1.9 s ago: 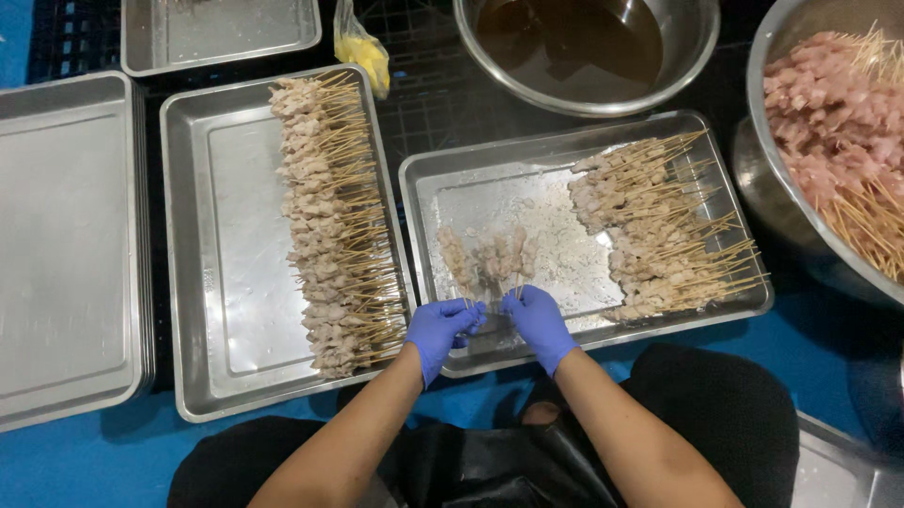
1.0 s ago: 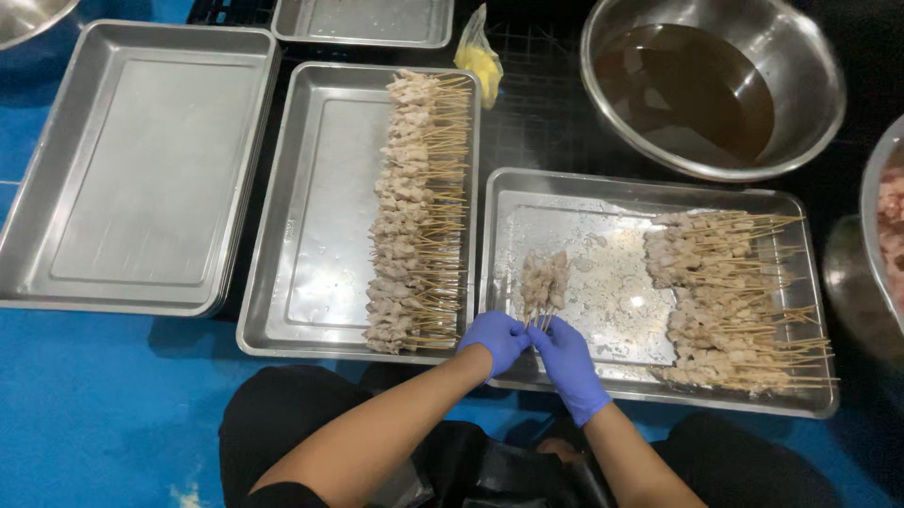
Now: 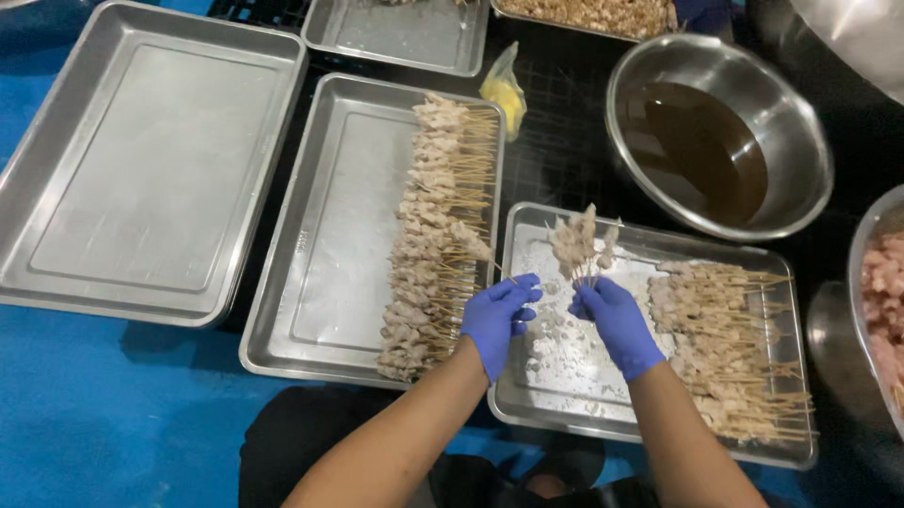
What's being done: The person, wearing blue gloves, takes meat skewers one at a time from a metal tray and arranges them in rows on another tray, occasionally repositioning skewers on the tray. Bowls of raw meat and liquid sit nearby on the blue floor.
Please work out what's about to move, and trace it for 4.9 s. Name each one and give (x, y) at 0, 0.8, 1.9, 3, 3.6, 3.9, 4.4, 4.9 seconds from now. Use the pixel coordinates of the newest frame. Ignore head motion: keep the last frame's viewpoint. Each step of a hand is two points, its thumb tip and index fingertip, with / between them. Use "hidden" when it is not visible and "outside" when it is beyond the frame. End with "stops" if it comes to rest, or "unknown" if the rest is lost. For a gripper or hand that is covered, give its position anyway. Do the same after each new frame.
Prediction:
bunch of meat skewers: (581, 247) (437, 107) (431, 107) hidden hidden hidden hidden hidden
single meat skewer: (473, 244) (478, 248) (454, 244) hidden hidden hidden hidden hidden
bunch of meat skewers: hidden hidden hidden hidden (692, 284) (696, 284) (711, 281) (614, 336)
left hand: (526, 291)/(536, 284) (531, 282)/(543, 277) (507, 267)/(514, 256) (507, 310)/(521, 305) (540, 363)/(549, 362) (545, 359)/(556, 358) (559, 345)/(569, 343) (565, 389)/(571, 405)
right hand: (578, 288)/(571, 291) (472, 138)/(474, 135) (508, 265)/(500, 251) (618, 276)/(616, 269) (729, 284)/(722, 268) (729, 289)/(736, 280) (751, 284)/(752, 281) (653, 360)/(647, 365)

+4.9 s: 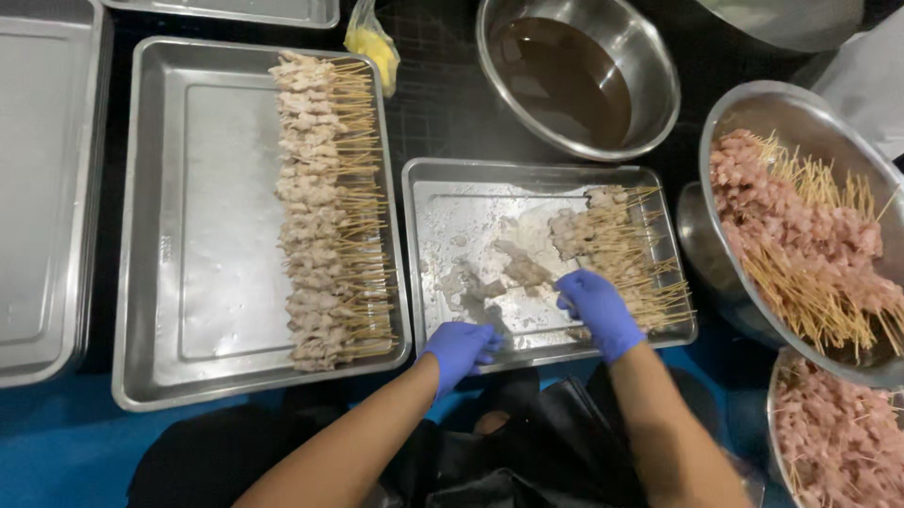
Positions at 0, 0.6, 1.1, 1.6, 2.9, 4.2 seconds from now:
bunch of meat skewers: (525, 270) (462, 329) (469, 330) (468, 332) (464, 316) (465, 298)
left hand: (490, 329)/(499, 342) (485, 365)/(490, 369) (490, 365)/(489, 371) (487, 370)/(479, 376) (477, 357)/(474, 353) (467, 338)/(469, 335)
right hand: (562, 282)/(558, 289) (491, 349)/(487, 354) (497, 345)/(501, 308) (506, 311)/(506, 311) (510, 329)/(508, 333) (479, 341)/(474, 335)

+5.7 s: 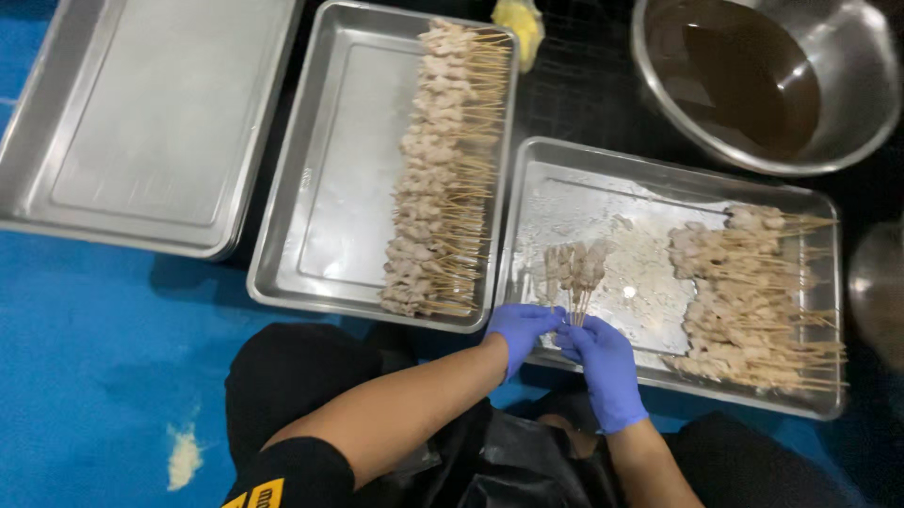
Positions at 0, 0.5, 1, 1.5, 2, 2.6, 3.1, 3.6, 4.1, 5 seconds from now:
bunch of meat skewers: (576, 271) (485, 237) (430, 261) (424, 284) hidden hidden hidden hidden hidden hidden
bunch of meat skewers: hidden hidden hidden hidden (764, 231) (764, 231) (764, 223) (782, 226) (798, 227) (565, 323)
left hand: (559, 316)/(557, 316) (503, 291)/(513, 286) (480, 289)/(492, 278) (502, 323)/(510, 308) (553, 405)/(559, 395) (568, 394)/(567, 379) (576, 380)/(573, 367) (568, 379)/(566, 364) (566, 383)/(563, 365) (565, 359)/(571, 377)
right hand: (574, 328)/(566, 321) (521, 288)/(513, 281) (473, 272)/(473, 275) (516, 282)/(517, 270) (782, 366)/(767, 338) (795, 300)/(788, 266) (791, 272)/(792, 226) (819, 256)/(822, 252) (843, 253)/(843, 259) (586, 350)/(583, 361)

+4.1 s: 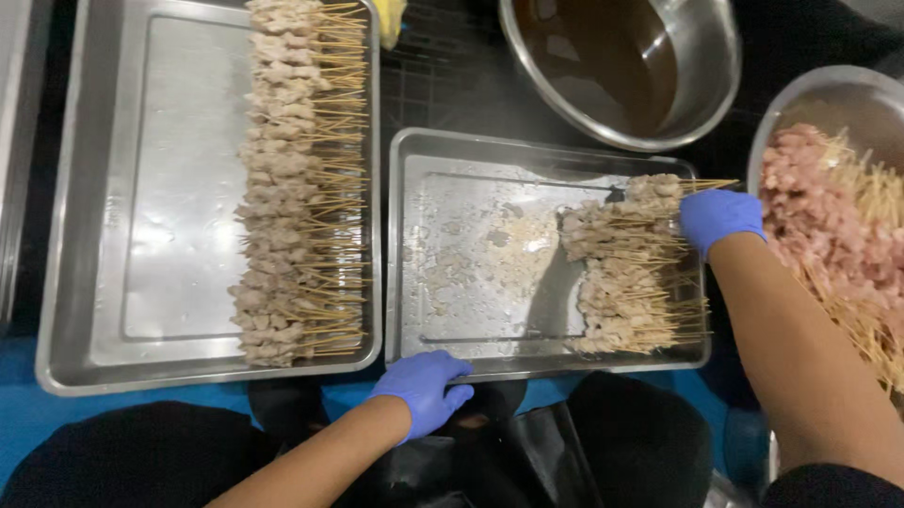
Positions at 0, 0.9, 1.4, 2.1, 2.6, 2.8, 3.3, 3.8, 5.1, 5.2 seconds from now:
bunch of meat skewers: (661, 192) (466, 320) (450, 326) (459, 323) stops
single meat skewer: hidden hidden hidden (410, 301) (407, 298) (418, 299) (459, 274) (539, 215) (317, 214) (304, 192)
left hand: (469, 394)/(466, 372) (469, 359)/(478, 374) (439, 353)/(443, 374) (436, 340)/(455, 333) (398, 314)/(419, 319) (412, 329)/(428, 333) (386, 320)/(385, 311) (384, 305)/(392, 295) (373, 233)/(376, 218) (385, 237)/(380, 215)
right hand: (697, 213)/(697, 217) (488, 348)/(487, 358) (455, 362)/(458, 379) (458, 353)/(441, 367) (445, 351)/(435, 369) (453, 346)/(443, 362) (474, 328)/(464, 329) (565, 266)/(564, 259) (369, 214)/(363, 204) (371, 175)/(369, 174)

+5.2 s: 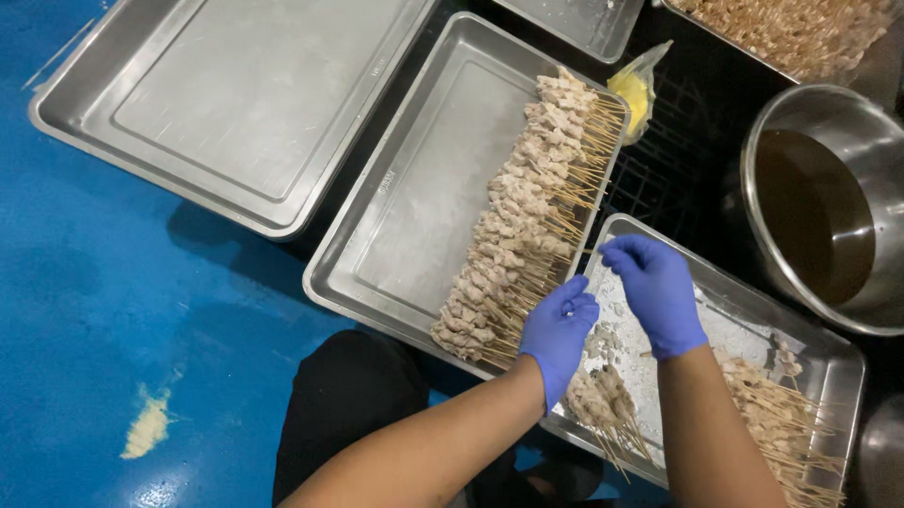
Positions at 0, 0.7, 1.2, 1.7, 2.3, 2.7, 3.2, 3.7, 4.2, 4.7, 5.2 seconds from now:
bunch of meat skewers: (602, 402) (602, 402) (602, 402) (602, 402) (602, 402) (602, 402) (602, 402) (602, 402) (567, 384) (562, 383) (553, 384)
single meat skewer: (551, 244) (549, 196) (473, 294) (394, 255) (459, 252) (503, 250) (508, 279) hidden hidden hidden hidden
left hand: (595, 306)/(593, 286) (644, 370)/(657, 387) (683, 448)/(686, 479) (704, 440)/(715, 468) (332, 210)/(430, 231) (337, 191)/(426, 196) (380, 190)/(468, 198) (559, 305)/(571, 324) (576, 454)/(550, 470) (572, 431)/(569, 457) (553, 441)/(558, 454)
right hand: (607, 254)/(602, 251) (590, 203)/(594, 199) (503, 334)/(512, 323) (475, 288)/(480, 275) (367, 249)/(370, 238) (553, 253)/(550, 244) (546, 299)/(547, 289) (623, 416)/(630, 407) (600, 434)/(598, 438) (578, 432)/(570, 437) (602, 434)/(595, 438)

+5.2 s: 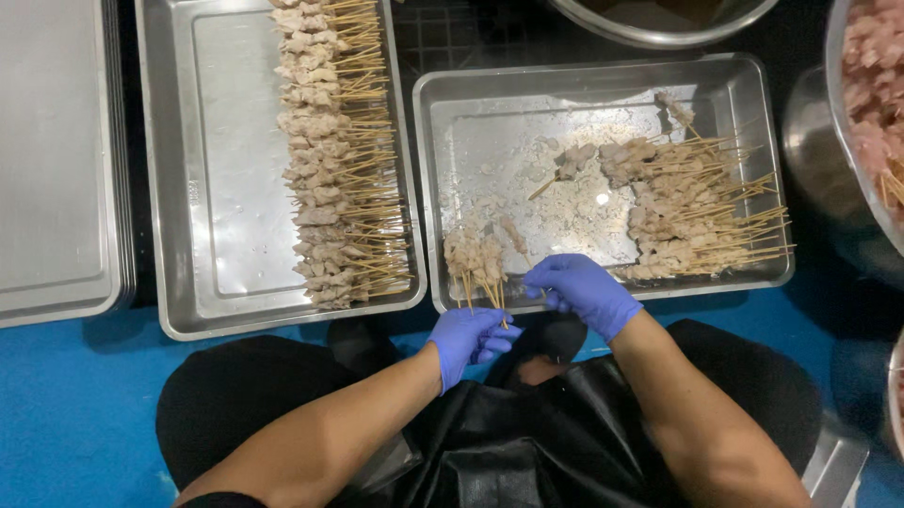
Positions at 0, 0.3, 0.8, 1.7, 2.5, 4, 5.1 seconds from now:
bunch of meat skewers: (476, 264) (480, 262) (481, 258) (485, 252) (488, 253) (496, 230) (494, 223)
left hand: (495, 313)/(506, 321) (500, 312)/(505, 317) (491, 296)/(490, 308) (504, 306)/(505, 313) (505, 300)/(507, 311) (502, 266)/(507, 274) (493, 271)/(498, 274)
right hand: (531, 282)/(529, 288) (512, 301)/(508, 306) (513, 297)/(514, 307) (509, 291)/(507, 303) (510, 289)/(504, 297) (522, 273)/(514, 284) (501, 262)/(501, 270)

